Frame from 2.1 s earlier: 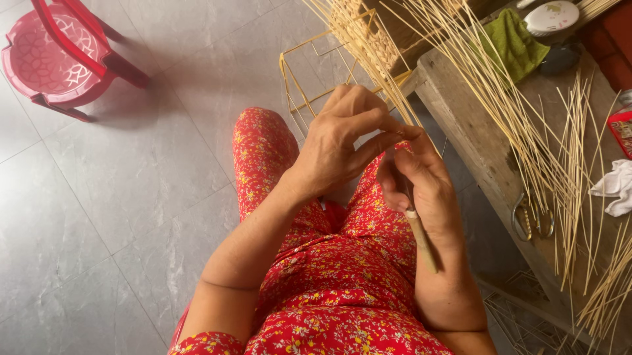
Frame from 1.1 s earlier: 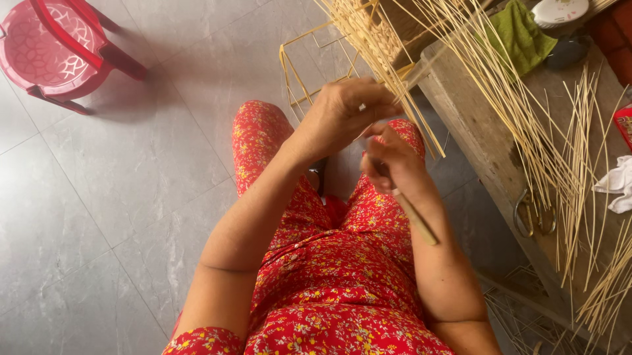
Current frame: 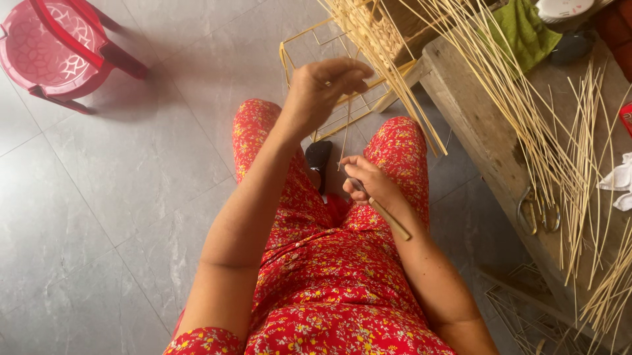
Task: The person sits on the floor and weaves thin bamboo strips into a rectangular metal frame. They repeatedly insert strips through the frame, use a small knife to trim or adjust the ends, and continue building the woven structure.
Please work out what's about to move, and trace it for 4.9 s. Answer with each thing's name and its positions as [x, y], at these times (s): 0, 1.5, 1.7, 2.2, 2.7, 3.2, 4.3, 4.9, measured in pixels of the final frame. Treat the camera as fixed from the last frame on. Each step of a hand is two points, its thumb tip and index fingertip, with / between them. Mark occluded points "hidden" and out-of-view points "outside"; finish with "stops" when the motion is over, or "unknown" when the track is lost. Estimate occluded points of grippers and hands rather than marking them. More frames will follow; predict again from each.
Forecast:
small knife with bamboo handle: [374, 204] hidden [432, 80] [417, 80] [406, 73] [424, 66] [388, 144] [459, 204]
thin bamboo strip: [348, 113] [475, 53] hidden hidden hidden hidden hidden hidden
thin bamboo strip: hidden hidden hidden hidden hidden [395, 26] [318, 115] [422, 145]
left hand: [362, 71]/[371, 68] [336, 125]/[340, 120] [336, 128]/[339, 123] [335, 130]/[339, 125] [335, 131]/[338, 126] [333, 130]/[337, 125] [400, 199]/[414, 192] [408, 168]/[430, 134]
right hand: [349, 166]/[343, 165] [486, 88]/[487, 97] [433, 84]/[437, 93] [407, 86]/[413, 89] [401, 80]/[407, 83] [415, 67]/[414, 74] [369, 145]/[366, 148] [518, 172]/[473, 118]

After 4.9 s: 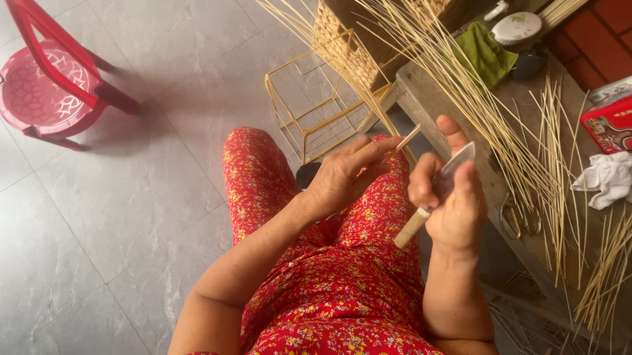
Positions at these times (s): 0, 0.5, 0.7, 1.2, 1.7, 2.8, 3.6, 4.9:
small knife with bamboo handle: [432, 200] [421, 213] [416, 213] [405, 218] [404, 221] [401, 218] [400, 216] [364, 225]
thin bamboo strip: [395, 150] [393, 165] [392, 166] [384, 160] [383, 162] [384, 149] [386, 133] [334, 119]
left hand: [385, 172]/[400, 139] [387, 184]/[402, 150] [388, 184]/[402, 151] [383, 166]/[388, 149] [383, 166]/[388, 149] [376, 161]/[378, 147] [381, 142]/[383, 127] [345, 44]/[355, 41]
right hand: [477, 165]/[436, 122] [442, 176]/[426, 134] [434, 173]/[420, 138] [420, 177]/[401, 142] [419, 176]/[400, 142] [407, 164]/[392, 143] [389, 156]/[374, 144] [333, 190]/[328, 189]

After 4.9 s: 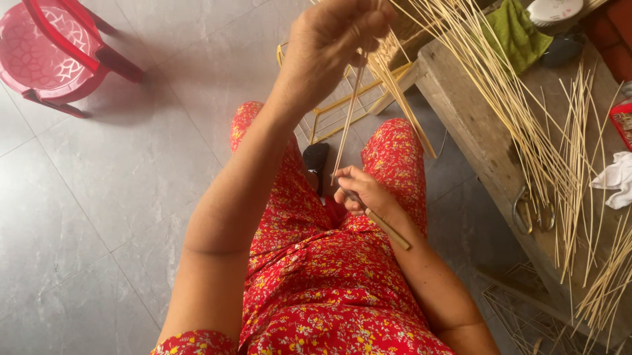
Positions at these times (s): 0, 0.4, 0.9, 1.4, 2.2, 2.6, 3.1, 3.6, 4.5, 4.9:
small knife with bamboo handle: [372, 215] [376, 224] [403, 150] [535, 114] [442, 179] [393, 154] [413, 194] [420, 219] stops
thin bamboo strip: [352, 104] [323, 33] [340, 76] [300, 80] [370, 130] [390, 144] [397, 134] [406, 145] [409, 145] [409, 140]
left hand: [378, 22]/[388, 19] outside [340, 17]/[343, 1] [295, 52]/[291, 37] [295, 95]/[299, 100] [360, 134]/[360, 114] [389, 146]/[391, 128] [399, 154]/[405, 134] [391, 148]/[409, 132] [402, 150]/[406, 130]
right hand: [343, 178]/[337, 176] [355, 182]/[346, 180] [388, 141]/[387, 143] [522, 111]/[528, 115] [433, 155]/[427, 145] [373, 150]/[370, 142] [434, 162]/[409, 119] [434, 170]/[416, 140] [428, 164]/[415, 141] [428, 158]/[418, 135]

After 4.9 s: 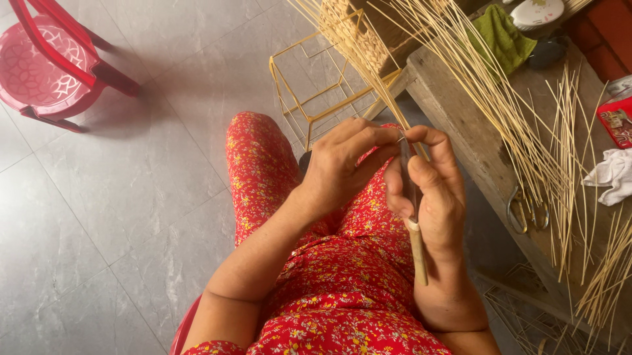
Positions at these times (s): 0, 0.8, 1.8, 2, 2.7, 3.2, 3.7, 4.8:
small knife with bamboo handle: [412, 215] [403, 214] [385, 201] [369, 203] [414, 177] [466, 105] [478, 91] [387, 110]
thin bamboo strip: [400, 139] [402, 129] [373, 88] [347, 103] [326, 80] [447, 69] [461, 63] hidden
left hand: [394, 149]/[397, 129] [401, 134]/[399, 124] [374, 99]/[377, 97] [362, 60]/[368, 60] outside [322, 69]/[324, 57] [314, 129]/[317, 122] [351, 155]/[351, 151]
right hand: [420, 156]/[409, 134] [395, 148]/[378, 125] [357, 151]/[352, 147] [344, 165]/[339, 162] [410, 133]/[403, 121] [458, 98]/[452, 102] [472, 86]/[476, 92] [364, 114]/[365, 119]

